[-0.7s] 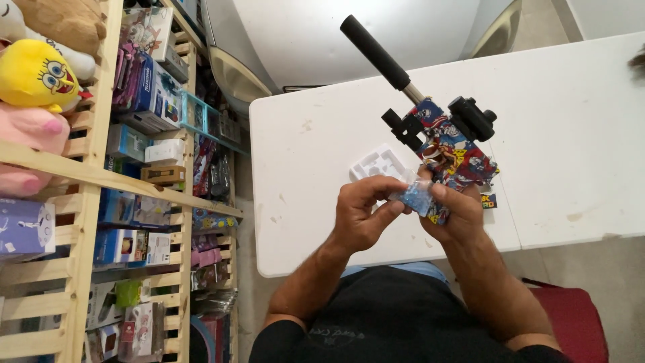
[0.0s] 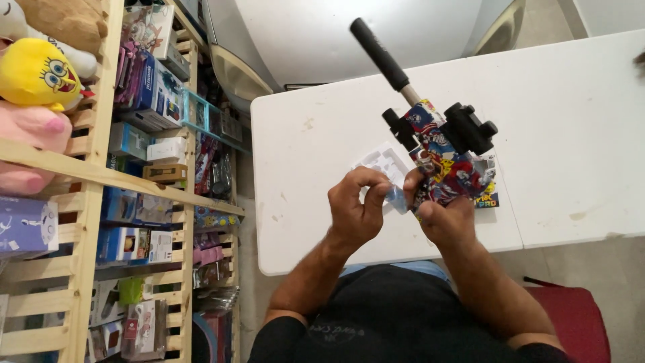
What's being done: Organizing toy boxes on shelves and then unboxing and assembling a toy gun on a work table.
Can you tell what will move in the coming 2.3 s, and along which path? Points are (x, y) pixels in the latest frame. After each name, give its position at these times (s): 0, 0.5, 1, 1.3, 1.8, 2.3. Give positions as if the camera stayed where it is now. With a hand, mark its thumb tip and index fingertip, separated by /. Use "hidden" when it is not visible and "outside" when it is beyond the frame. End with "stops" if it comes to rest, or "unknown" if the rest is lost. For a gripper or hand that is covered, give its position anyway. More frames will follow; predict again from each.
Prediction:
colorful toy gun with black silencer and scope: (435, 147) (434, 147) (470, 147) (462, 158) (388, 183) (388, 183)
small clear bag of blue pellets: (397, 198) (389, 194) (376, 193) hidden hidden hidden
left hand: (383, 183)/(381, 183) (374, 173)/(368, 164) (369, 190)/(372, 188) (379, 195)/(373, 183) (315, 92)/(341, 91) (328, 96)/(347, 100)
right hand: (416, 206)/(408, 178) (410, 190)/(410, 182) (471, 184)/(451, 174) (457, 199)/(435, 187) (397, 207)/(397, 175) (400, 210)/(400, 176)

